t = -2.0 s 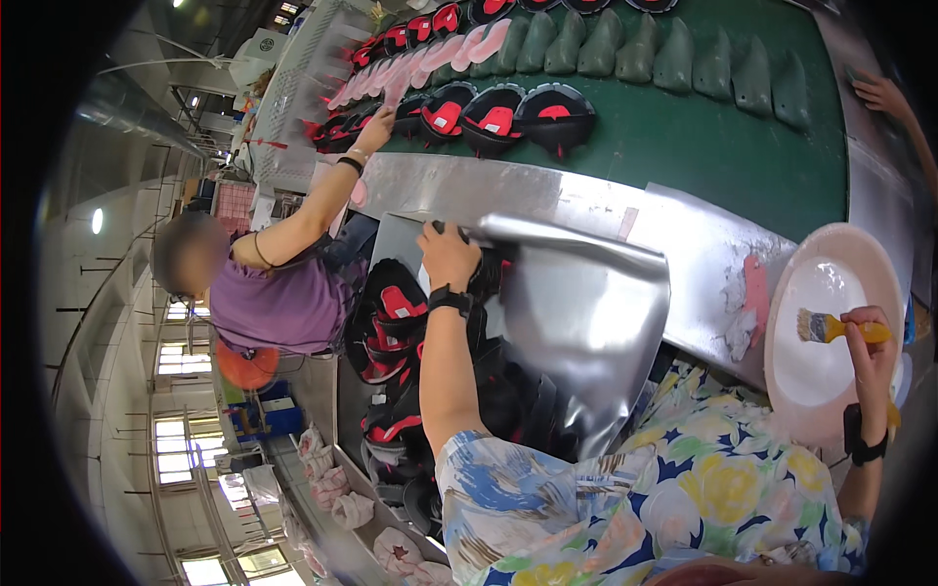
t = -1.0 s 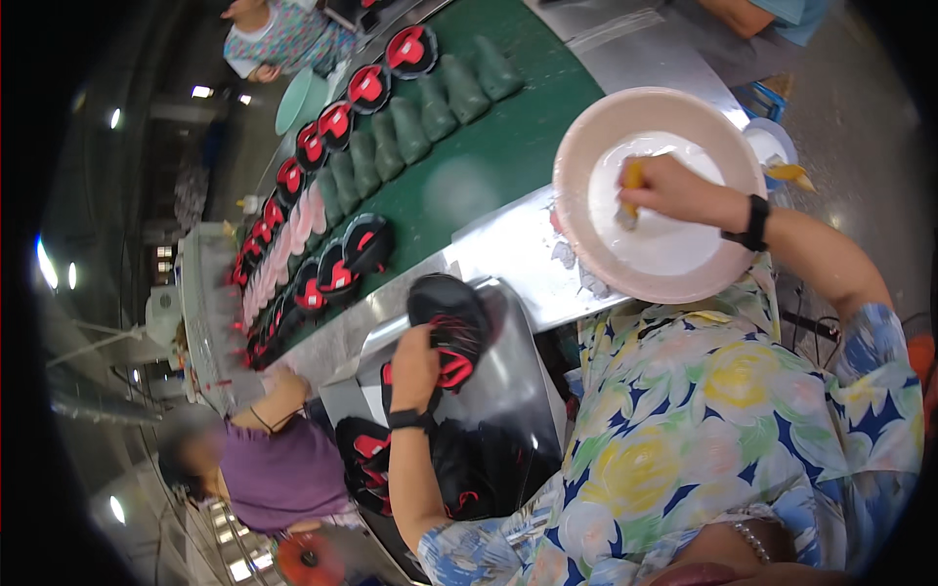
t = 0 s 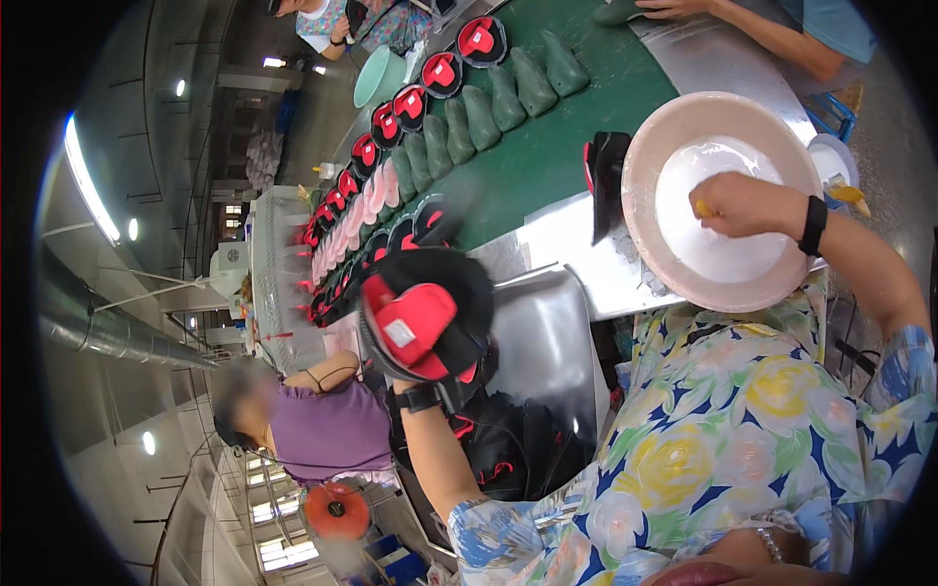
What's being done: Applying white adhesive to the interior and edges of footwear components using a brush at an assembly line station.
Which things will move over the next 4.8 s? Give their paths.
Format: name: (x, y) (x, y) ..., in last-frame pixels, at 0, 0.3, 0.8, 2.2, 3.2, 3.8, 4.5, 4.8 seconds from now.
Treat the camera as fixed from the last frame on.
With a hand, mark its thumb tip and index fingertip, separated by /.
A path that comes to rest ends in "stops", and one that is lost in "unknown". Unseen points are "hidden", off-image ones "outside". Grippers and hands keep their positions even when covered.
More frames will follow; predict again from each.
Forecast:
yellow-handled brush: (703, 209) (710, 127) (727, 103) (677, 202) (738, 192) (682, 252) (742, 177) (769, 177)
black and red shoe upper: (425, 315) (523, 250) (548, 188) (617, 289) (587, 252) (547, 212) (458, 217) (449, 205)
left hand: (375, 320)/(381, 300) (421, 229)/(426, 211) (520, 191)/(520, 170) (574, 251)/(565, 227) (551, 254)/(541, 230) (538, 242)/(523, 223) (458, 232)/(444, 223) (458, 201)/(450, 191)
right hand: (709, 221)/(708, 215) (703, 140)/(704, 131) (717, 97)/(727, 97) (685, 226)/(689, 216) (733, 206)/(736, 197) (686, 263)/(688, 256) (752, 175)/(752, 172) (770, 170)/(774, 171)

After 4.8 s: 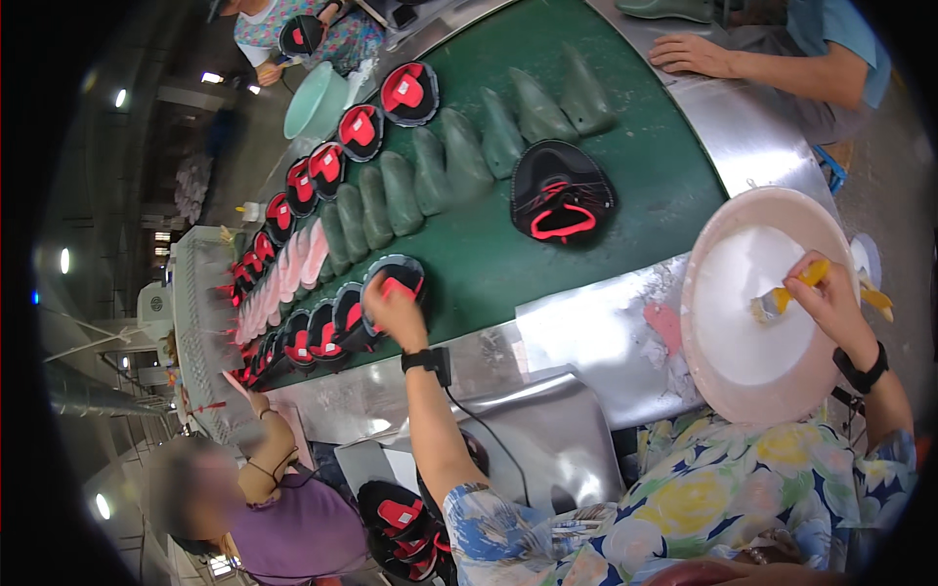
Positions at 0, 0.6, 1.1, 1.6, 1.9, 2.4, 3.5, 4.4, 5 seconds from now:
yellow-handled brush: (788, 290) (731, 335) (850, 249) (832, 269) (823, 306) (762, 361) (843, 362) (861, 271) (850, 364)
black and red shoe upper: (393, 289) (393, 315) stops
black and red shoe upper: (561, 193) (533, 239) (680, 338) (693, 280) (684, 272) hidden hidden hidden (673, 288)
left hand: (406, 288)/(395, 275) (502, 230)/(487, 197) (622, 302)/(616, 253) (681, 293)/(676, 250) (686, 274)/(681, 234) unknown
right hand: (792, 283)/(794, 283) (732, 346)/(734, 335) (850, 267)/(842, 250) (837, 262)/(824, 262) (831, 294)/(817, 293) (780, 351)/(769, 341) (836, 391)/(841, 376) (857, 294)/(860, 279) (845, 381)/(856, 368)

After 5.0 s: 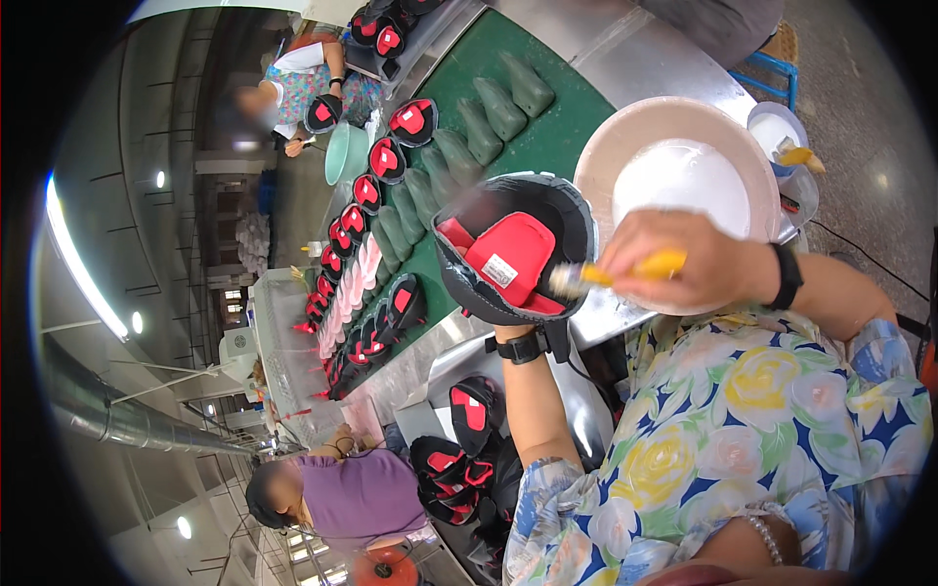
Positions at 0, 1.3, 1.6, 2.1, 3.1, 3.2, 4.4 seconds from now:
yellow-handled brush: (613, 272) (674, 173) (681, 175) (685, 198) (664, 232) (674, 179) (647, 179)
black and red shoe upper: (516, 249) (440, 270) (425, 285) (416, 293) stops
black and red shoe upper: (472, 410) (472, 410) (472, 410) (476, 405) (519, 335) (495, 331) (546, 210)
left hand: (537, 267)/(535, 255) (448, 281)/(442, 272) (433, 310)/(420, 314) (493, 386)/(461, 398) (504, 327)/(494, 315) (473, 336)/(454, 306) (539, 242)/(499, 219)
right hand: (622, 290)/(622, 276) (682, 160)/(683, 158) (684, 154)/(686, 154) (685, 183)/(687, 181) (680, 241)/(677, 230) (676, 192)/(675, 183) (632, 172)/(646, 180)

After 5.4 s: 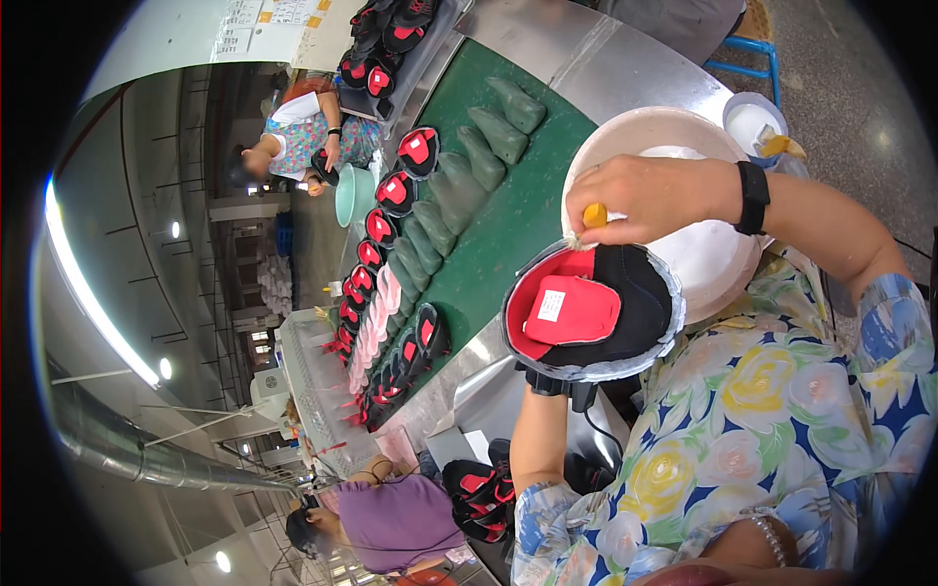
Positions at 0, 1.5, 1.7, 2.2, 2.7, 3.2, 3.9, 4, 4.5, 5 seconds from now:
yellow-handled brush: (589, 223) (709, 165) (699, 172) (704, 220) (701, 228) (718, 205) (685, 176) (662, 190) (679, 170) (640, 130)
black and red shoe upper: (591, 308) (435, 310) stops
black and red shoe upper: (469, 483) (469, 483) (463, 482) (515, 449) (509, 416) (498, 411) (549, 342) (545, 341) (537, 323) (545, 249)
left hand: (538, 307)/(511, 289) (440, 357)/(415, 366) (437, 419)/(412, 436) (482, 426)/(457, 421) (491, 426)/(484, 423) (530, 418)/(500, 398) (578, 370)/(574, 332) (576, 360)/(575, 336) (506, 314)/(476, 291) (538, 264)/(499, 236)
right hand: (593, 245)/(590, 235) (710, 149)/(705, 147) (706, 161)/(699, 156) (703, 227)/(703, 215) (701, 238)/(700, 223) (718, 208)/(718, 196) (682, 179)/(685, 169) (655, 197)/(659, 185) (681, 182)/(677, 173) (632, 142)/(643, 123)

